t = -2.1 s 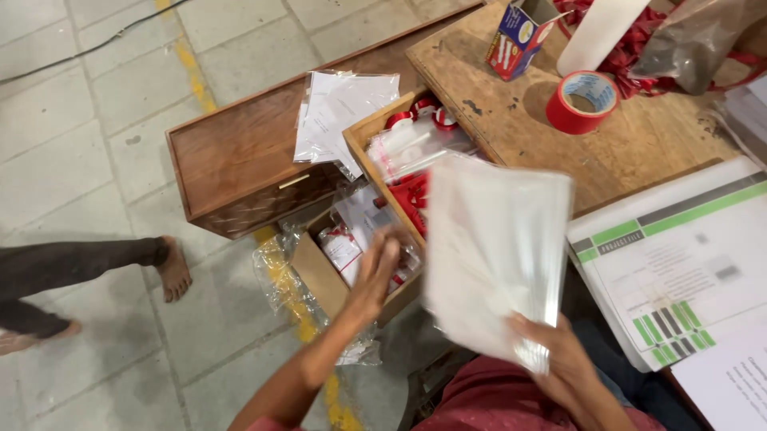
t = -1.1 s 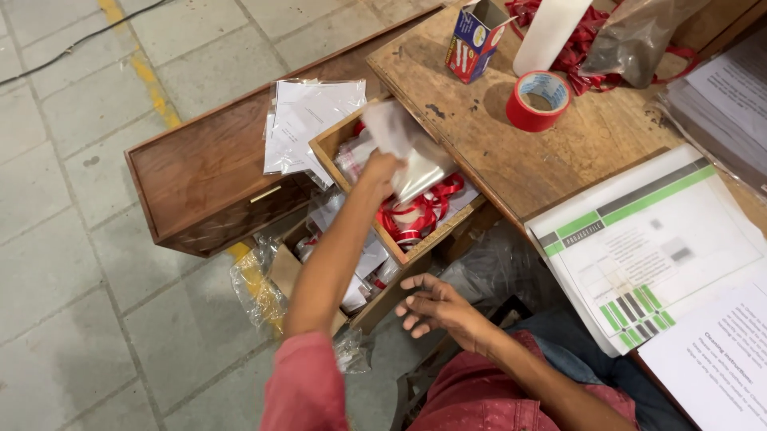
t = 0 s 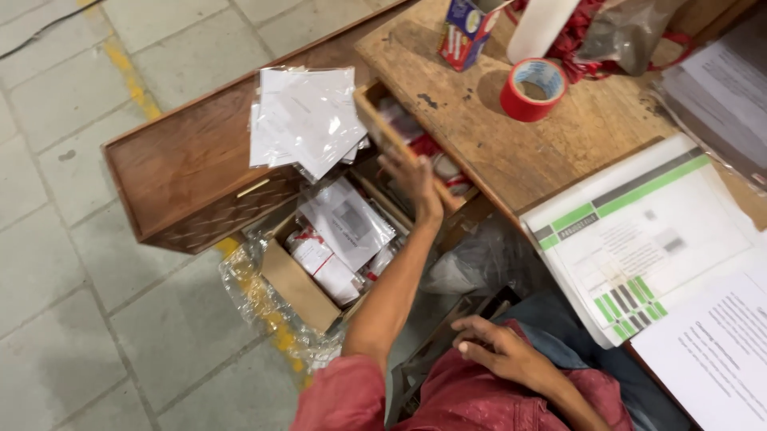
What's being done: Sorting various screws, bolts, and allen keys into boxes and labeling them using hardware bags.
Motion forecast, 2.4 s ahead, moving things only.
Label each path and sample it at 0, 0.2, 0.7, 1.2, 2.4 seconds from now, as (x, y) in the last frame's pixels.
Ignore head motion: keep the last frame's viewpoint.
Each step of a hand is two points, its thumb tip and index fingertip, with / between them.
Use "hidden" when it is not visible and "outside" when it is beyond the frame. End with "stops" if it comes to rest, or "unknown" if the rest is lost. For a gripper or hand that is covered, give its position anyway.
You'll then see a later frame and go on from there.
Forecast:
wooden drawer with red ribbons: (413, 146) (420, 130) hidden hidden hidden
stack of green-striped label sheets: (635, 237) (635, 237) (635, 237) (682, 220) (764, 85)
left hand: (415, 161)/(379, 152) (427, 141)/(410, 141) (490, 257)/(493, 256) (546, 252)/(549, 236) (732, 89)/(697, 100)
right hand: (462, 348)/(452, 327) (476, 341)/(468, 321) (541, 372)/(539, 349) (568, 405)/(567, 380) (635, 423)/(654, 390)

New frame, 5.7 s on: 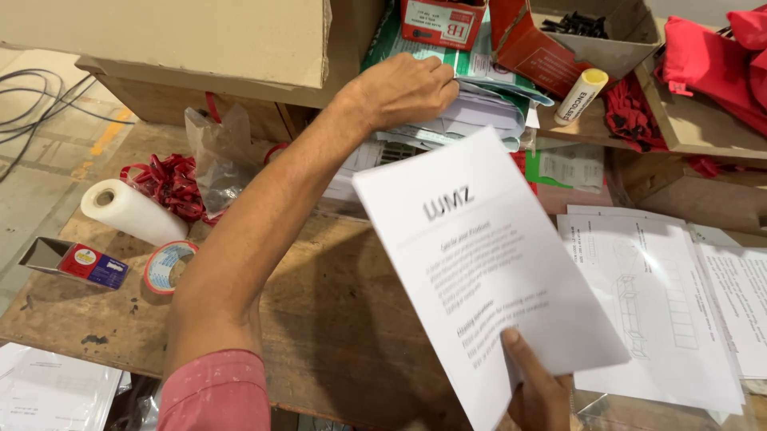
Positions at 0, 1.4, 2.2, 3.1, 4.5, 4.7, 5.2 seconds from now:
LUMZ care sheet: (485, 269) (438, 147) (437, 181) (469, 152) hidden hidden hidden
green mailer bags: (461, 66) (454, 58) (452, 73) (452, 78) (458, 98) stops
diagram sheets in clear sleeve: (653, 311) (653, 311) (653, 311) (653, 311) (653, 311) (653, 311) (632, 301)
left hand: (437, 87)/(430, 86) (437, 94)/(430, 91) (430, 91)/(461, 68) (438, 91)/(470, 68) (434, 121)/(469, 95) (453, 188)/(503, 144) (507, 345)/(536, 310)
right hand: (507, 384)/(517, 357) (432, 170)/(466, 148) (434, 213)/(443, 194) (441, 152)/(441, 141) (439, 183)/(443, 171) (584, 296)/(606, 261) (669, 364)/(682, 355)

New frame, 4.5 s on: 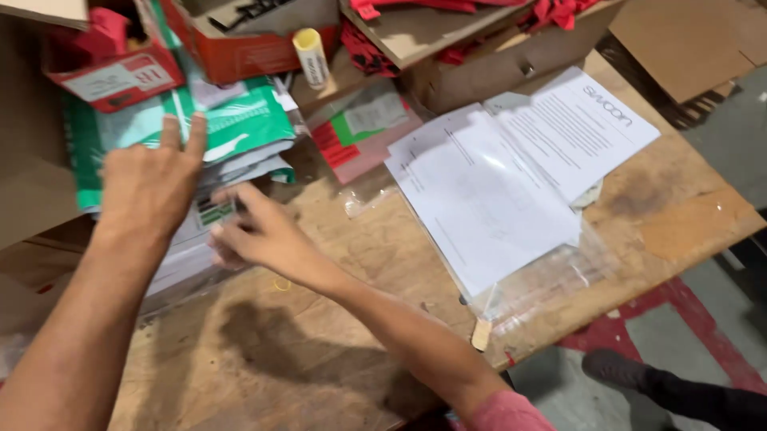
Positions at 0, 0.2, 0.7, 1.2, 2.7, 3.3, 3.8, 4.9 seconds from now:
diagram sheets in clear sleeve: (482, 201) (482, 201) (476, 190) (398, 231) (403, 227) (403, 227) (402, 221) (242, 329)
Swoon care sheets: (578, 132) (578, 132) (578, 132) (578, 132) (370, 307) (297, 313) (236, 364) (162, 371)
small wooden-handled knife: (484, 326) (484, 326) (484, 326) (484, 326) (484, 326) (484, 326) hidden (471, 312)
left hand: (182, 161)/(197, 114) (247, 214)/(253, 147) (401, 303)/(405, 257) (397, 314)/(402, 277) (340, 333)/(337, 308) (287, 367)/(283, 347) (246, 403)/(237, 384) outside/(155, 422)
right hand: (225, 223)/(226, 204) (425, 223)/(426, 180) (525, 223)/(534, 204) (457, 256)/(458, 233) (510, 214)/(516, 158) (461, 225)/(480, 180) (446, 214)/(447, 201) (479, 333)/(456, 308)

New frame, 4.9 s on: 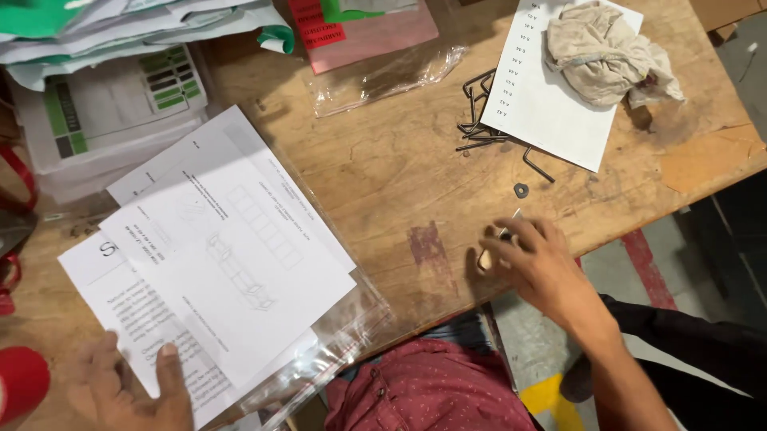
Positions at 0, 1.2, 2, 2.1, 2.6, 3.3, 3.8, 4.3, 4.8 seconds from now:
white sheet of small labels: (561, 84) (570, 81) (625, 80) stops
small wooden-handled knife: (494, 249) (427, 180) stops
bunch of black allen keys: (482, 114) (482, 114) (482, 114) (482, 114) (515, 117) (493, 106) (500, 108) (463, 94) (427, 106)
left hand: (168, 354)/(112, 336) (283, 288)/(270, 266) (382, 241)/(383, 196) (441, 206)/(442, 144) (488, 143)/(498, 99) (475, 105)/(470, 95) (472, 101)/(473, 90) (444, 66)/(444, 74) (411, 94)/(419, 82)
right hand: (490, 271)/(473, 243) (532, 156)/(547, 115) (633, 187)/(628, 125) (579, 189)/(593, 126) (510, 150)/(512, 111) (502, 123)/(517, 118) (511, 113)/(527, 113) (484, 86)/(483, 97) (442, 118)/(441, 99)

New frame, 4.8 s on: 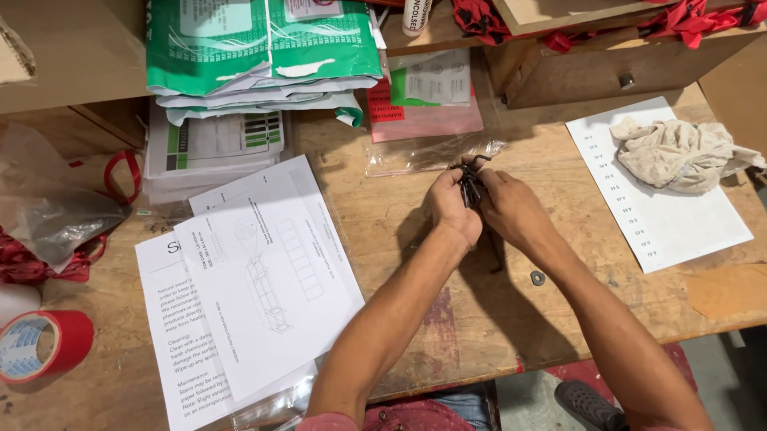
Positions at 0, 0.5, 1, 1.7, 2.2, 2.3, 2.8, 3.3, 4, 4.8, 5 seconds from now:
bunch of black allen keys: (470, 182) (442, 185) (411, 197) (425, 203) (429, 205) (435, 205) (389, 210) (377, 257) (369, 287) (388, 326) (388, 327)
orange cardboard box: outside outside outside outside outside outside outside outside outside (496, 240) (496, 240)
brown cardboard box of bolts: hidden hidden hidden hidden hidden hidden outside outside outside (522, 235) (519, 237)
left hand: (458, 169)/(466, 161) (432, 161)/(436, 162) (403, 176)/(407, 177) (404, 181)/(421, 185) (401, 187)/(422, 182) (412, 186)/(435, 181) (368, 194)/(382, 193) (358, 232)/(374, 238) (355, 261)/(369, 265) (371, 300)/(395, 309) (372, 302)/(396, 311)
right hand: (481, 195)/(482, 178) (497, 252)/(511, 252) (498, 200)/(494, 187) (482, 207)/(483, 214) (487, 189)/(483, 192) (448, 204)/(446, 192) (417, 64)/outside outside (494, 16)/outside (577, 276)/(548, 245) (592, 261)/(579, 249)

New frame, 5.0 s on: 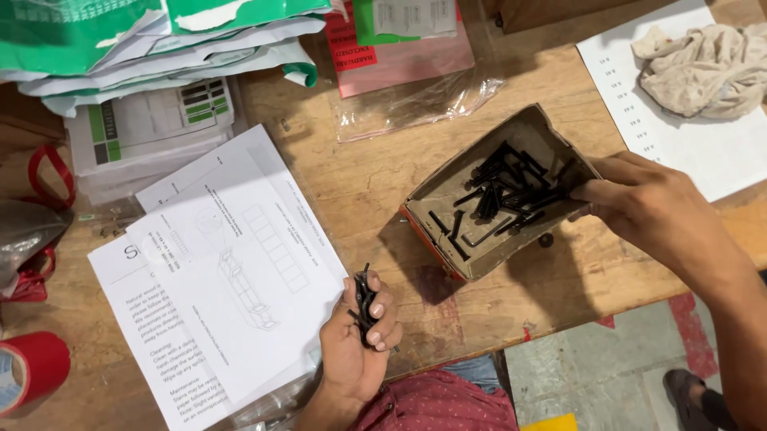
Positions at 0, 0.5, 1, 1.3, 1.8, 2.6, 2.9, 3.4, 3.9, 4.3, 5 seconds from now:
bunch of black allen keys: (363, 308) (363, 304) (363, 297) (369, 294) (365, 291) (367, 291) (365, 290) (361, 289) (358, 293) (362, 294) (382, 295)
orange cardboard box: (479, 206) (479, 206) (479, 206) (479, 206) (479, 206) (479, 206) (479, 206) (479, 206) (480, 182) (482, 188) (468, 198)
brown cardboard box of bolts: (509, 186) (619, 53) (579, 61) stops
handful of black bolts: hidden (443, 193) (443, 193) (443, 193) (460, 186) (445, 184) (445, 180) (477, 159) (411, 208) (411, 208) (415, 249)
left hand: (345, 279)/(372, 287) (343, 279)/(371, 285) (344, 273)/(372, 279) (349, 272)/(379, 281) (345, 269)/(375, 276) (349, 266)/(377, 273) (346, 265)/(374, 273) (344, 263)/(371, 273) (337, 266)/(365, 274) (349, 265)/(376, 266) (361, 284)/(384, 264)
right hand: (593, 208)/(579, 195) (679, 114)/(674, 108) (624, 120)/(636, 104) (531, 173)/(504, 141) (499, 190)/(489, 165) (479, 189)/(461, 169) (480, 176)/(469, 156) (493, 156)/(478, 155) (439, 193)/(435, 161) (460, 202)/(450, 175) (419, 237)/(380, 222)

